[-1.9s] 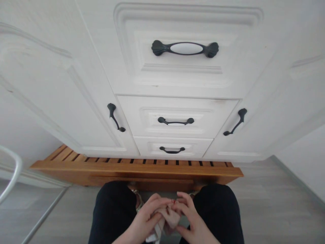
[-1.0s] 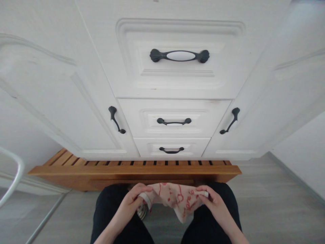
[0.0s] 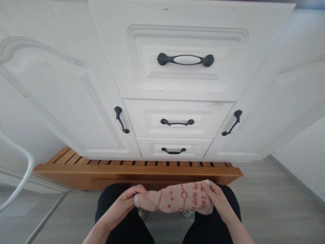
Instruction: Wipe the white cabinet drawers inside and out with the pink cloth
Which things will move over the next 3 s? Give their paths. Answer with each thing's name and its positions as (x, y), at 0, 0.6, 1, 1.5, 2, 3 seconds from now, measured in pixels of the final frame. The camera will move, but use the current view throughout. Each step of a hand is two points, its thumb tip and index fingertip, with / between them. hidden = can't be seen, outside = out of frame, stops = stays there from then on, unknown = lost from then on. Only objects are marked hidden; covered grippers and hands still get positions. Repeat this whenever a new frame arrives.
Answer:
pink patterned cloth: (174, 198) (161, 197) (170, 204) (170, 206) (172, 208) (186, 205)
left hand: (143, 198)/(146, 194) (139, 189)/(139, 182) (141, 190)/(142, 192) (145, 191)/(148, 187) (163, 197)/(171, 193) (168, 212)/(166, 204)
right hand: (203, 185)/(201, 189) (192, 199)/(187, 194) (198, 187)/(193, 191) (198, 189)/(195, 195) (171, 206)/(173, 193) (199, 196)/(193, 193)

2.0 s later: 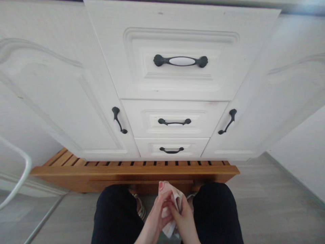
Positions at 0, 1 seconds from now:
pink patterned cloth: (170, 205) (184, 202)
left hand: (162, 195)/(170, 191) (166, 209)/(164, 202)
right hand: (169, 204)/(172, 191) (196, 192)/(190, 190)

